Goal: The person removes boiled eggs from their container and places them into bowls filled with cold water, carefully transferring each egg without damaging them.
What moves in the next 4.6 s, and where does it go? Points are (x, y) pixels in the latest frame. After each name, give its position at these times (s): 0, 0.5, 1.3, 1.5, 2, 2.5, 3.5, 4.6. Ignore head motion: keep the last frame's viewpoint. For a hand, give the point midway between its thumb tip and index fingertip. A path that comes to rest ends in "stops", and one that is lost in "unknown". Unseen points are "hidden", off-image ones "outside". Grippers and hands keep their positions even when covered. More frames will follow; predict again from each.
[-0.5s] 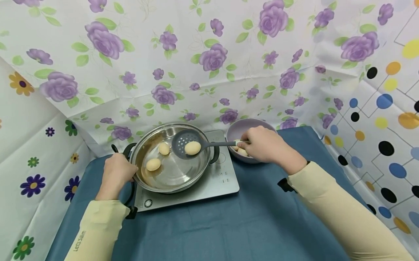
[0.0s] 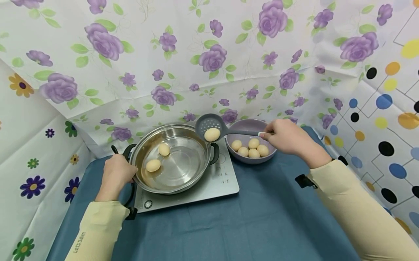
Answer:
gray slotted spoon: (227, 131) (249, 130) (261, 136) (262, 136) (263, 132) (263, 132) (265, 129) (248, 121)
light brown egg: (212, 134) (236, 131) (246, 137) (248, 139) (248, 136) (240, 135) hidden (249, 136)
right hand: (258, 139) (280, 139) (286, 146) (287, 147) (287, 144) (288, 144) (290, 143) (274, 137)

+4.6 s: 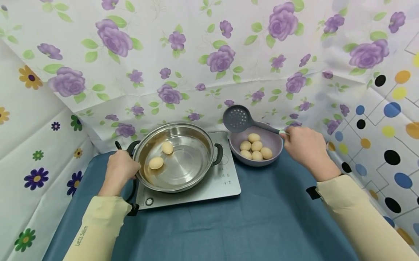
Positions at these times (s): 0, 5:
gray slotted spoon: (254, 123) (197, 144)
right hand: (280, 140) (214, 151)

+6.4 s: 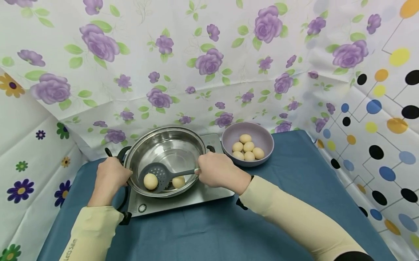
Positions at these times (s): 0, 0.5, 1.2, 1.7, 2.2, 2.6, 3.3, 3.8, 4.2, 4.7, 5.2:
gray slotted spoon: (172, 175) (176, 168) (192, 151) (221, 135) (247, 137) (257, 140) (257, 138) (256, 136) (255, 134) stops
light brown egg: (151, 181) (149, 175) (167, 154) (196, 134) (224, 134) (234, 136) (236, 137) (235, 136) (232, 141) (233, 150) (233, 150)
right hand: (199, 175) (202, 168) (223, 154) (255, 143) (277, 146) stops

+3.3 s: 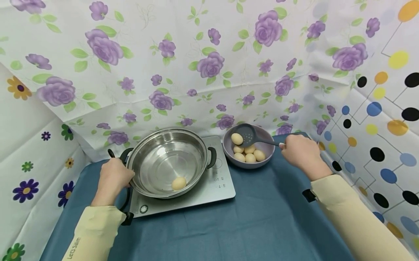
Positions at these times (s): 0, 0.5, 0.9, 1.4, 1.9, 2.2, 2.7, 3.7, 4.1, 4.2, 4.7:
gray slotted spoon: (258, 139) (257, 138) (256, 136) (257, 136) (258, 134) (251, 132) (228, 126) (192, 159) (192, 168) (190, 170) (188, 174)
light brown egg: (237, 138) (236, 138) (233, 143) (234, 152) stops
light brown egg: (179, 183) (179, 183) (179, 183) (179, 183) (179, 183) (179, 183) (179, 183) (179, 183) (173, 186) (172, 187) (169, 189)
right hand: (281, 150) (279, 150) (278, 150) (279, 151) (280, 149) (276, 146) (257, 141) (221, 160) (220, 165) (219, 166) (218, 170)

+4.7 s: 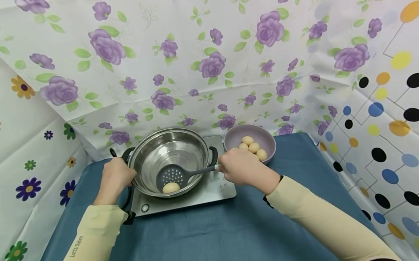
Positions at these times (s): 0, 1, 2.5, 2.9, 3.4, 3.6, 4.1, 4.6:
gray slotted spoon: (189, 174) (200, 152) (250, 137) (258, 140) (258, 139) (258, 137) stops
light brown egg: (171, 188) (181, 158) (231, 136) (239, 140) stops
right hand: (219, 169) (232, 155) (280, 146) stops

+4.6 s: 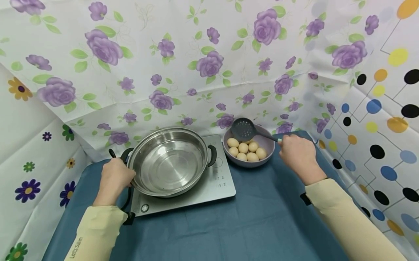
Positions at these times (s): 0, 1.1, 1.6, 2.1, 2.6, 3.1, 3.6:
gray slotted spoon: (257, 133) (269, 130) (290, 134) (295, 142) (289, 151) stops
right hand: (279, 147) (288, 150) (304, 155) (304, 161) (299, 167) (298, 172) (296, 173)

